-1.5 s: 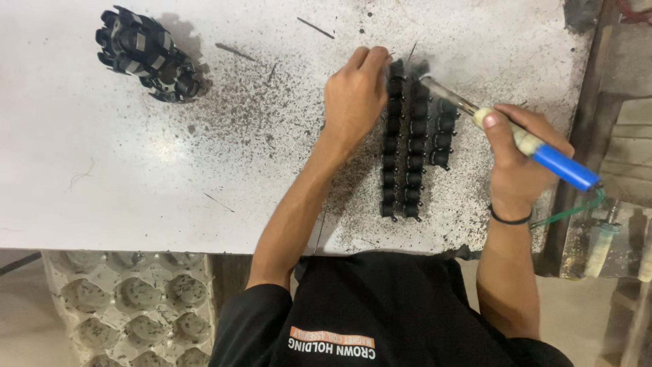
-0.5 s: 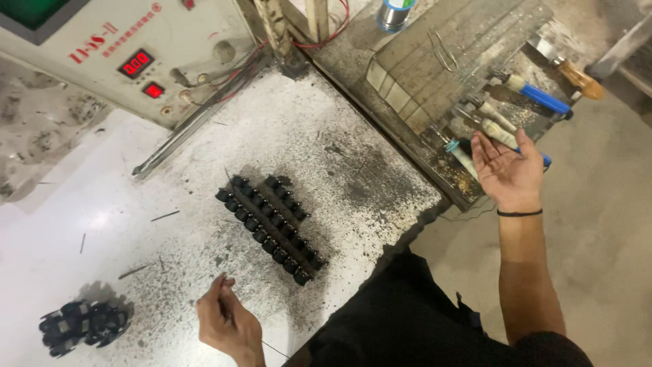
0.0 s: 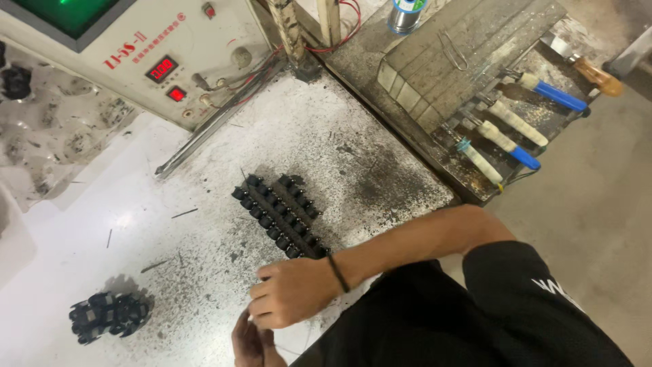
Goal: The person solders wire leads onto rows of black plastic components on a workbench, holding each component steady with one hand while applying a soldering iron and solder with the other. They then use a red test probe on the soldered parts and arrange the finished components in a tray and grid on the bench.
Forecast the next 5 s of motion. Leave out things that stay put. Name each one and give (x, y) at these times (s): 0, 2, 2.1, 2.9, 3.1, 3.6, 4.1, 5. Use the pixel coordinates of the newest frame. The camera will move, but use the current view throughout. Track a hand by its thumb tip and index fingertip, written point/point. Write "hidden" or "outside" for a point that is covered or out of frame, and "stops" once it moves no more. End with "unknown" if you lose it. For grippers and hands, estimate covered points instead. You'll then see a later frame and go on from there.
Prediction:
cream test probe with red leads: hidden outside outside outside (441, 57) (537, 248) (399, 169) (373, 178)
right hand: (263, 321)/(266, 314) outside outside outside (510, 38)/(493, 39) (500, 120)/(491, 111) (380, 178)/(375, 173) (356, 186)/(355, 183)

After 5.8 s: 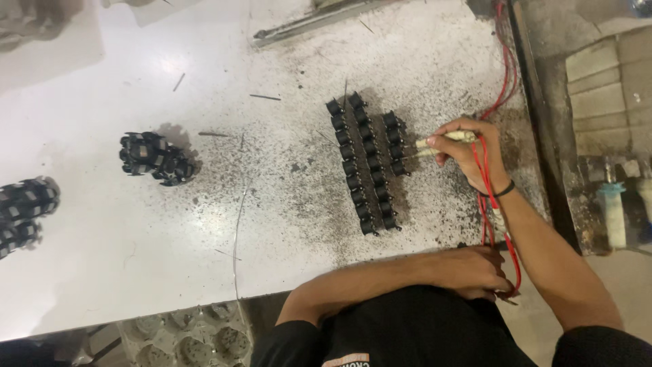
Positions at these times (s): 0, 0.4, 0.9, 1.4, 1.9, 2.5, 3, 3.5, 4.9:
cream test probe with red leads: (446, 140) (444, 139) (445, 122) (453, 115) (438, 99) (431, 95) (432, 84) (398, 79) (415, 110)
left hand: (490, 299)/(504, 294) (490, 298)/(505, 292) (496, 298)/(509, 291) (495, 296)/(507, 287) (494, 292)/(516, 280) (492, 291)/(517, 275) (499, 292)/(530, 272) (497, 284)/(524, 257) (492, 283)/(505, 274)
right hand: (433, 140)/(434, 137) (433, 141)/(433, 138) (431, 122)/(431, 120) (434, 115)/(435, 112) (423, 97)/(424, 94) (412, 94)/(415, 91) (410, 81)/(412, 80) (373, 74)/(379, 75) (398, 109)/(402, 104)

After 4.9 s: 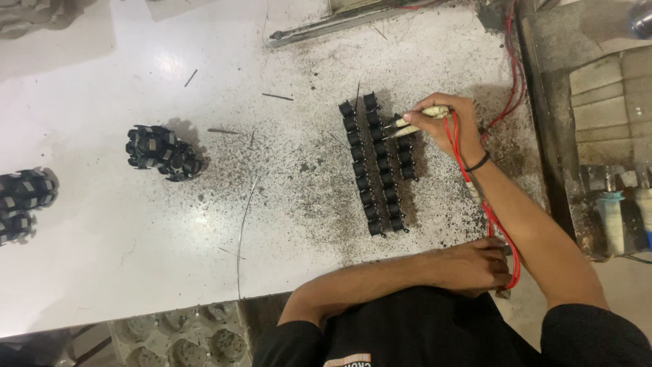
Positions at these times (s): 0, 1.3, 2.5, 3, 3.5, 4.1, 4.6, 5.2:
cream test probe with red leads: (420, 118) (436, 148) (431, 166) (443, 181) (432, 179) (435, 196) (449, 211) (440, 216)
left hand: (491, 291)/(504, 282) (485, 301)/(503, 289) (490, 297)/(501, 288) (485, 297)/(498, 287) (478, 290)/(495, 284) (474, 290)/(489, 284) (478, 289)/(497, 283) (486, 288)/(499, 284)
right hand: (406, 116)/(409, 111) (419, 147)/(425, 142) (418, 165)/(423, 160) (427, 182)/(432, 175) (418, 181)/(421, 174) (420, 196)/(426, 190) (433, 211)/(439, 204) (424, 219)/(429, 212)

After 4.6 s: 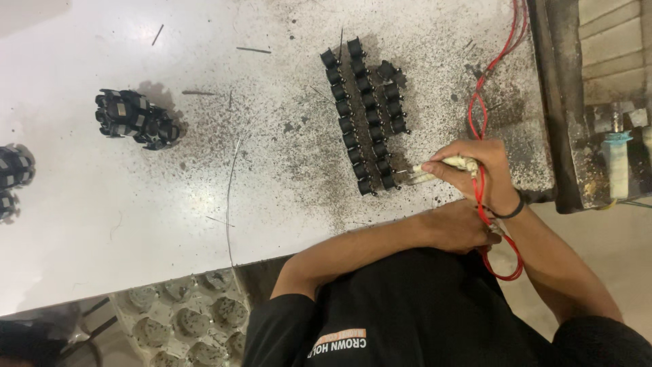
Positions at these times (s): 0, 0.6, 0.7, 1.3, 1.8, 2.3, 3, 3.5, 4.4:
cream test probe with red leads: (444, 166) (434, 172) (439, 180) (410, 174) (423, 163) (406, 157) (400, 139) (400, 139) (395, 125)
left hand: (475, 246)/(494, 239) (483, 244)/(497, 240) (483, 242)/(496, 240) (490, 242)/(505, 238) (490, 247)/(499, 239) stops
right hand: (427, 168)/(434, 161) (418, 176)/(423, 169) (419, 181)/(425, 172) (395, 178)/(402, 171) (405, 168)/(409, 157) (389, 161)/(396, 153) (384, 144)/(393, 136) (385, 144)/(393, 136) (382, 130)/(388, 123)

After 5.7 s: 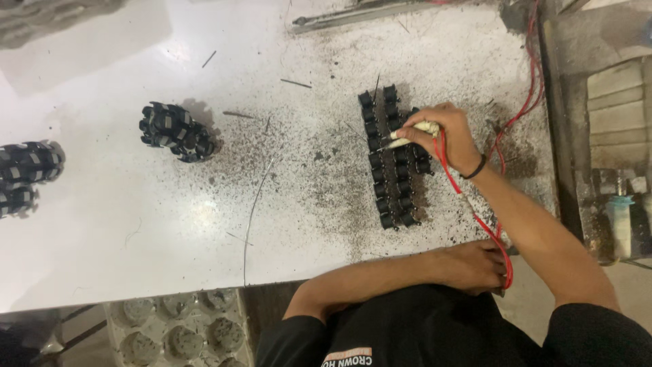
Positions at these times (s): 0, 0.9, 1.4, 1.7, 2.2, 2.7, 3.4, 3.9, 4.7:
cream test probe with red leads: (415, 131) (412, 115) (411, 96) (407, 99) (407, 79) (401, 81) hidden hidden hidden
bunch of black plastic coil bobbins: (369, 113) (369, 113) (369, 113) (369, 113) (369, 113) (369, 113) (369, 113) (372, 112) outside
stack of black round stator cores: (176, 131) (176, 131) (176, 131) (176, 131) (176, 131) (176, 131) (176, 131) (176, 131) (229, 202)
left hand: (492, 294)/(497, 287) (488, 292)/(502, 287) (505, 292)/(518, 278) (504, 290)/(515, 275) (507, 287)/(519, 266) (504, 279)/(516, 257) (463, 253)/(469, 218) (386, 233)/(373, 192) (267, 189)/(230, 192)
right hand: (400, 132)/(407, 128) (391, 115)/(399, 111) (390, 97)/(395, 90) (385, 99)/(392, 93) (385, 80)/(390, 74) (377, 80)/(383, 76) (568, 70)/(570, 62) (397, 101)/(368, 106) outside

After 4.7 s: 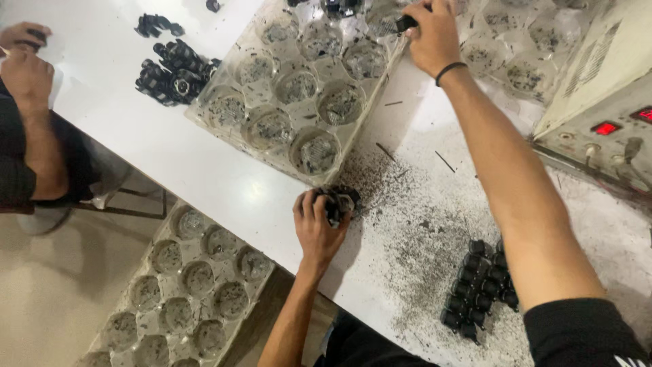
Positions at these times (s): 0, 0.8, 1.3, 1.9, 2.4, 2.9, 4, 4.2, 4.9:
bunch of black plastic coil bobbins: (405, 22) (385, 23) stops
bunch of black plastic coil bobbins: (468, 273) (459, 273) (389, 91) (364, 56) stops
bunch of black plastic coil bobbins: (454, 310) (447, 306) (458, 310) (336, 57) (316, 44) stops
bunch of black plastic coil bobbins: (500, 250) (500, 250) (500, 250) (500, 250) (498, 206) (338, 107) (328, 102) hidden hidden
bunch of black plastic coil bobbins: (490, 286) (490, 286) (490, 286) (490, 286) (490, 286) (490, 286) (343, 109) (294, 90) (289, 89)
bunch of black plastic coil bobbins: (474, 321) (474, 321) (474, 321) (474, 321) (474, 321) (490, 300) (347, 146) (282, 35) (277, 29)
stack of black round stator cores: (334, 204) (385, 183) stops
left hand: (347, 213)/(324, 195) (433, 321)/(446, 280) (452, 332)/(465, 298) (363, 76)/(343, 51) (376, 130)/(378, 117) (487, 332)/(504, 306) (358, 137)/(351, 137) (294, 20)/(283, 13) (356, 89)/(355, 83)
right hand: (399, 30)/(394, 8) (471, 282)/(447, 276) (389, 103)/(376, 90) (492, 207)/(466, 205) (494, 216)/(477, 206) (374, 123)/(352, 119) (346, 115)/(336, 99) (303, 97)/(276, 73) (533, 309)/(505, 295)

